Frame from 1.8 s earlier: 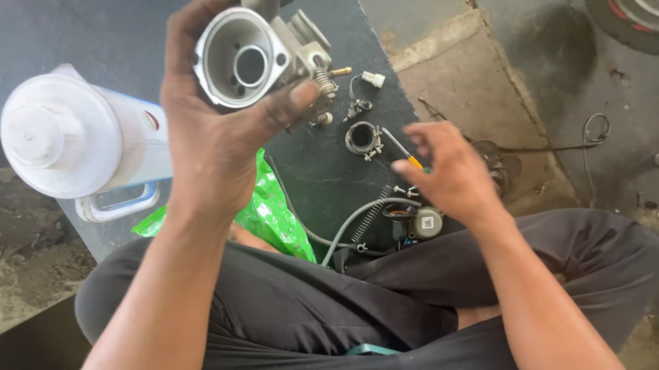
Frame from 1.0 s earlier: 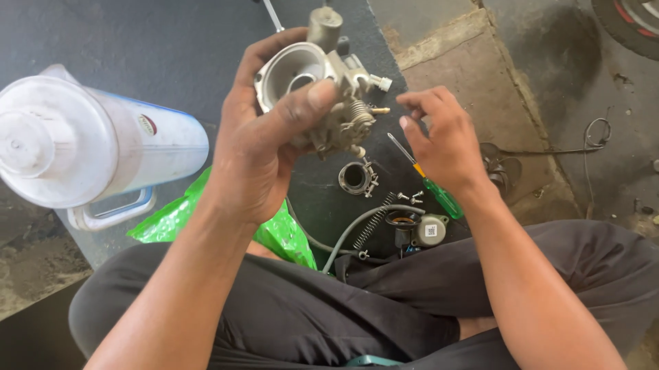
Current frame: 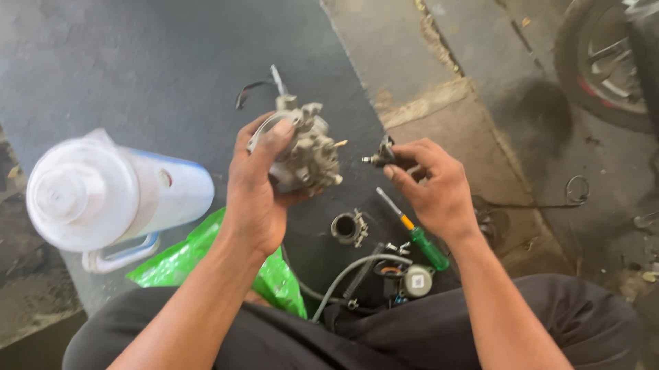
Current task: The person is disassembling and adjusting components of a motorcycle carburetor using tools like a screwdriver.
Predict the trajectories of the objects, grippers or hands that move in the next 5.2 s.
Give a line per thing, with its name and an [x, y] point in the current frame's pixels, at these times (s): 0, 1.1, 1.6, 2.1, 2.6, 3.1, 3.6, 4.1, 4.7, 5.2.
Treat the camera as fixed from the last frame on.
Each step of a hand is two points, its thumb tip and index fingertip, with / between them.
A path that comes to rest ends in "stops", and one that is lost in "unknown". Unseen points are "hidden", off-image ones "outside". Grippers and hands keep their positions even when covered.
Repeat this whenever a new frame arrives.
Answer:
metal carburetor body: [297, 149] [361, 190] [345, 170] [335, 158] [336, 153] [337, 155] [341, 158] [339, 157] [319, 149] [309, 151]
solenoid valve with wire and white connector: [383, 154] [440, 155] [421, 163] [352, 187] [337, 179] [332, 183] [352, 188] [351, 180] [269, 203] [261, 209]
left hand: [282, 128]/[281, 115] [380, 212]/[359, 165] [341, 154]/[334, 142] [329, 135]/[320, 135] [329, 131]/[313, 134] [329, 134]/[313, 136] [322, 141]/[324, 137] [327, 134]/[321, 138] [326, 140]/[299, 139] [318, 139]/[289, 143]
right hand: [388, 170]/[389, 151] [433, 172]/[435, 149] [429, 173]/[432, 156] [381, 200]/[378, 186] [374, 190]/[380, 173] [369, 191]/[378, 179] [363, 207]/[377, 198] [370, 193]/[370, 178] [358, 187]/[361, 170] [350, 190]/[358, 179]

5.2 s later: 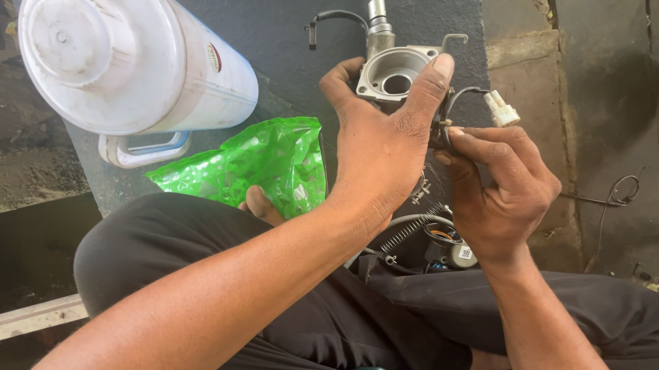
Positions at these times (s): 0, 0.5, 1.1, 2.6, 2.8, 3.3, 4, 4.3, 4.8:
metal carburetor body: [404, 82] [401, 87] [400, 85] [453, 98] [462, 99] [458, 98] [450, 91] [448, 86] [422, 88]
solenoid valve with wire and white connector: [443, 134] [439, 137] [434, 143] [510, 166] [513, 166] [502, 160] [488, 148] [477, 149] [452, 146]
left hand: [445, 65]/[367, 68] [445, 61]/[365, 70] [438, 68]/[368, 69] [471, 47]/[424, 57] [484, 49]/[433, 58] [484, 56]/[415, 56] [483, 70]/[406, 63] [509, 71]/[405, 59] [476, 58]/[399, 52]
right hand: [438, 145]/[454, 134] [432, 149]/[448, 138] [436, 145]/[443, 147] [516, 175]/[533, 165] [518, 176]/[534, 165] [506, 173]/[524, 161] [496, 159]/[512, 148] [487, 160]/[499, 150] [456, 156]/[468, 140]

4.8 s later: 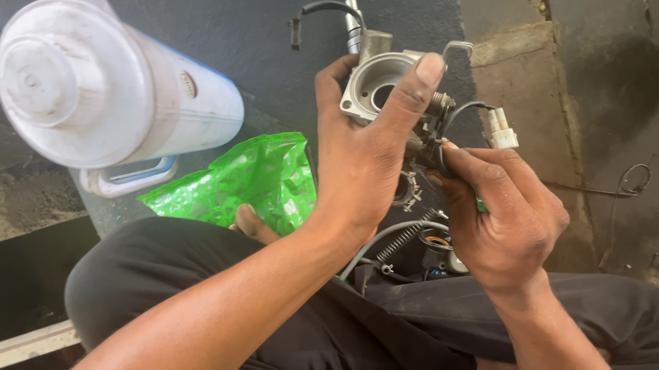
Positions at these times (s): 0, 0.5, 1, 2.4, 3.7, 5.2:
metal carburetor body: [394, 96] [373, 102] [368, 109] [380, 103] [394, 98] [428, 150]
solenoid valve with wire and white connector: [433, 152] [416, 160] [412, 168] [423, 170] [463, 170] [529, 138]
left hand: [437, 67]/[373, 58] [416, 90]/[357, 69] [410, 97]/[352, 77] [422, 98]/[368, 67] [381, 45]/[369, 54] [467, 128]/[412, 116]
right hand: [439, 162]/[449, 145] [416, 163]/[427, 158] [407, 166]/[413, 166] [428, 176]/[433, 162] [454, 187]/[480, 157] [524, 155]/[531, 132]

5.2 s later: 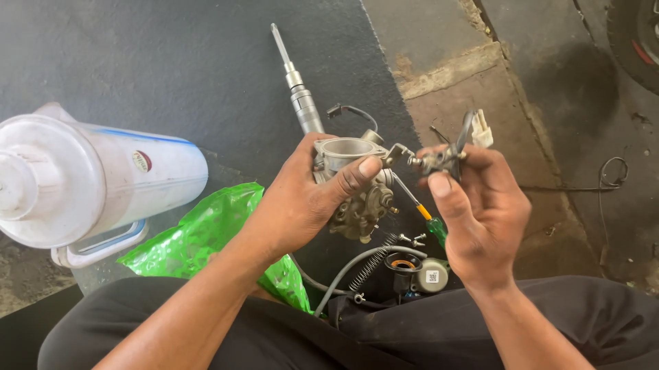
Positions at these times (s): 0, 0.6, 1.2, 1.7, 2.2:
metal carburetor body: [355, 185] [368, 177] [371, 188] stops
solenoid valve with wire and white connector: [443, 161] [390, 130] [399, 122] [378, 137] [379, 140]
left hand: [372, 166]/[349, 152] [387, 185]/[358, 144] [365, 151]/[363, 105] [355, 150]/[359, 131] [356, 151]/[362, 136]
right hand: [440, 177]/[445, 155] [391, 144]/[388, 133] [397, 140]/[398, 123] [376, 152]/[387, 131] [378, 155]/[387, 134]

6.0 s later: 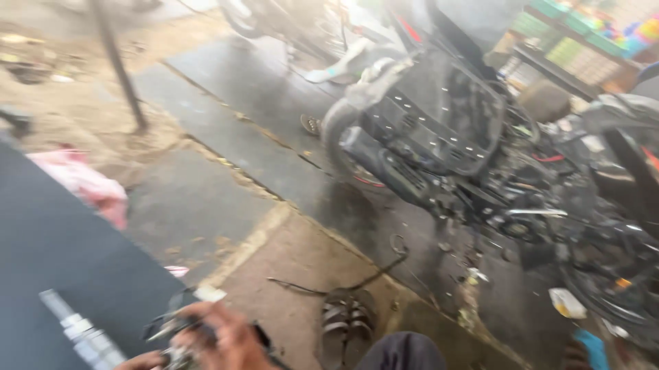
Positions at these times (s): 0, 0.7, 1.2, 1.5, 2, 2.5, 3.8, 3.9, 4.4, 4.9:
metal carburetor body: [179, 359] [179, 359] [179, 359] [179, 359] [179, 359] [179, 359] [223, 297] stops
solenoid valve with wire and white connector: [185, 327] [290, 342] [276, 348] [260, 351] stops
left hand: [185, 359]/[185, 351] [206, 311]/[208, 309] [188, 327]/[187, 324] [200, 366]/[202, 357] [232, 368]/[236, 360] [242, 368]/[247, 359] [211, 301]/[193, 286] [214, 297]/[193, 282] [208, 300]/[189, 287] [209, 302]/[191, 288]
right hand: outside/[184, 369] [291, 351]/[293, 341] [282, 349]/[285, 330] [278, 334]/[278, 320] [257, 369]/[260, 356] [253, 369]/[254, 358] [236, 343]/[228, 344] [234, 341]/[230, 343] [240, 343]/[223, 342] [235, 343]/[219, 346]

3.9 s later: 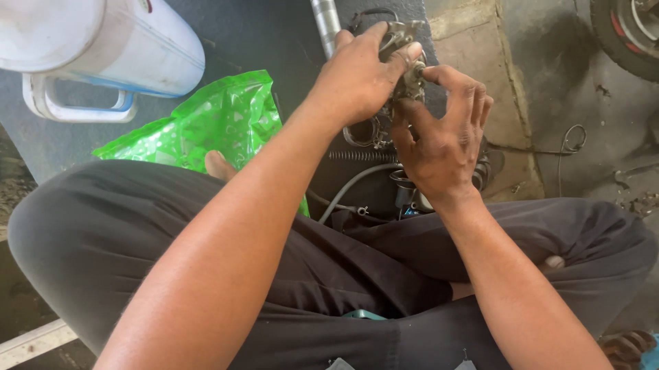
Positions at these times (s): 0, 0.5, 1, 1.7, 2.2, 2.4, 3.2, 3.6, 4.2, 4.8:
metal carburetor body: [402, 64] [398, 61] [395, 61] [402, 59] [402, 50] [402, 48] [417, 48] [412, 45] [397, 47] [400, 49]
right hand: [402, 112]/[404, 109] [405, 118]/[397, 103] [401, 114]/[394, 102] [402, 129]/[397, 105] [400, 128]/[393, 98] [393, 130]/[395, 102] [452, 107]/[455, 92] [409, 123]/[402, 98] [397, 113]/[398, 99] [397, 117]/[404, 102]

